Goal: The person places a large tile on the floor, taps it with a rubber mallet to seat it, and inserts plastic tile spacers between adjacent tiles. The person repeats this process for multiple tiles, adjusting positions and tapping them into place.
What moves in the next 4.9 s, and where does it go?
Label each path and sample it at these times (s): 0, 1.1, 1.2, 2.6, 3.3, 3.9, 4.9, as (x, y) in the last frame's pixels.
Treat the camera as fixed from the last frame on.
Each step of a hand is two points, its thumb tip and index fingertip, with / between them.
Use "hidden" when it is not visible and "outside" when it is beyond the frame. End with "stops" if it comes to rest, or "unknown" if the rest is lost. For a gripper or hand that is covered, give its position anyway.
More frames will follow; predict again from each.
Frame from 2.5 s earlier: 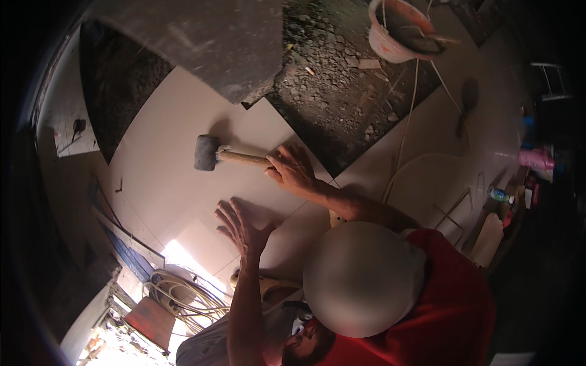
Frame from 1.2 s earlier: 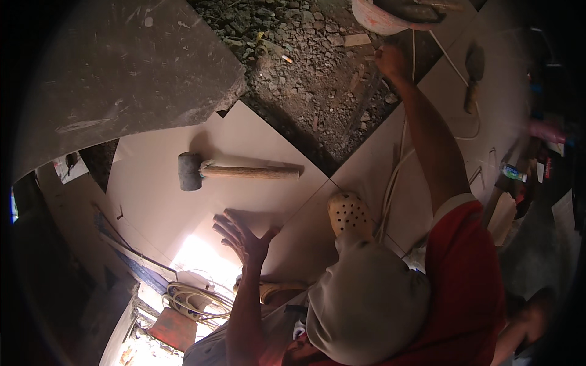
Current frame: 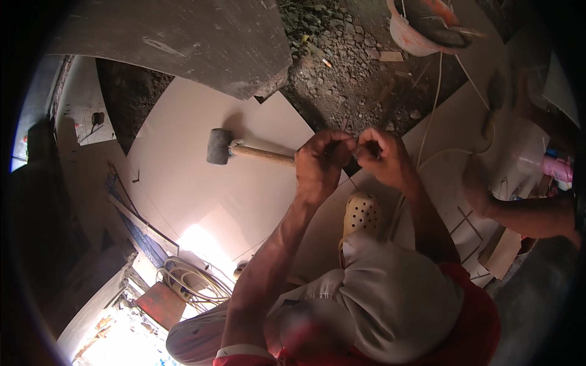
small tile spacer: hidden hidden hidden (323, 155) (326, 170) (339, 183) (340, 183)
left hand: (348, 145)/(346, 141) (318, 219)/(315, 212) (317, 218)/(314, 212) (315, 171)/(321, 162) (319, 177)/(320, 173) (294, 197)/(293, 192) (296, 196)/(294, 192)
right hand: (360, 153)/(360, 143) (341, 22)/(345, 31) (339, 21)/(345, 30) (328, 164)/(317, 154) (330, 170)/(328, 166) (343, 182)/(342, 180) (344, 183)/(344, 180)

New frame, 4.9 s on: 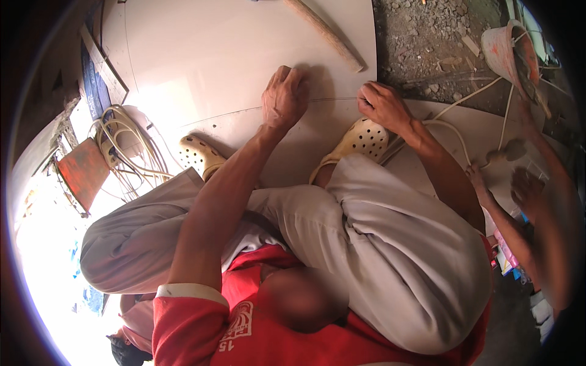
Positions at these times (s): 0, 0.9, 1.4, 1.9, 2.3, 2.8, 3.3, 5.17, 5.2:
small tile spacer: (358, 98) (357, 97) (361, 99) (364, 102) hidden hidden hidden (348, 107) (348, 107)
left hand: (305, 82)/(305, 77) (307, 83)/(309, 76) (313, 85)/(312, 80) (312, 93)/(312, 87) (311, 97)/(311, 89) (311, 94)/(309, 88) (313, 94)/(310, 88) (274, 103)/(274, 96) (276, 103)/(275, 96)
right hand: (362, 101)/(364, 98) (361, 99)/(364, 95) (369, 104)/(371, 102) (370, 108)/(372, 105) (366, 108)/(369, 106) (368, 108)/(368, 106) (369, 110)/(367, 107) outside outside

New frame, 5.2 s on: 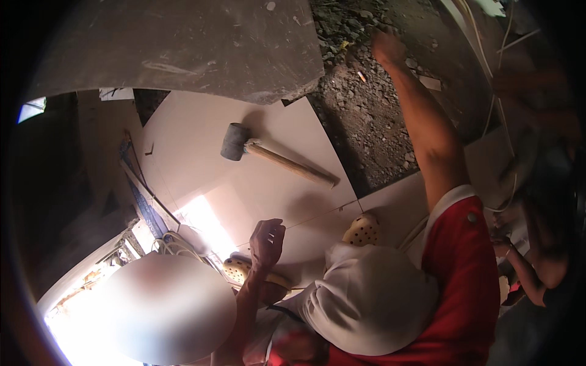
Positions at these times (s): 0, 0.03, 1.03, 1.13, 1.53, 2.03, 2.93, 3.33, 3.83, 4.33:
small tile spacer: hidden hidden (293, 186) (289, 185) (282, 185) (277, 185) (166, 225) (242, 239) (247, 233) (246, 232)
left hand: (282, 225)/(280, 220) (282, 226)/(280, 221) (286, 185)/(289, 178) (283, 188)/(286, 181) (277, 190)/(282, 182) (265, 187)/(273, 185) (164, 233)/(170, 228) (233, 241)/(237, 238) (222, 247)/(221, 245) (224, 247)/(222, 244)
right hand: (375, 41)/(374, 35) (375, 40)/(373, 34) (293, 184)/(294, 183) (290, 183)/(293, 182) (283, 188)/(288, 185) (280, 184)/(287, 179) (168, 229)/(174, 222) (244, 236)/(247, 235) (250, 234)/(249, 233) (249, 233)/(249, 232)

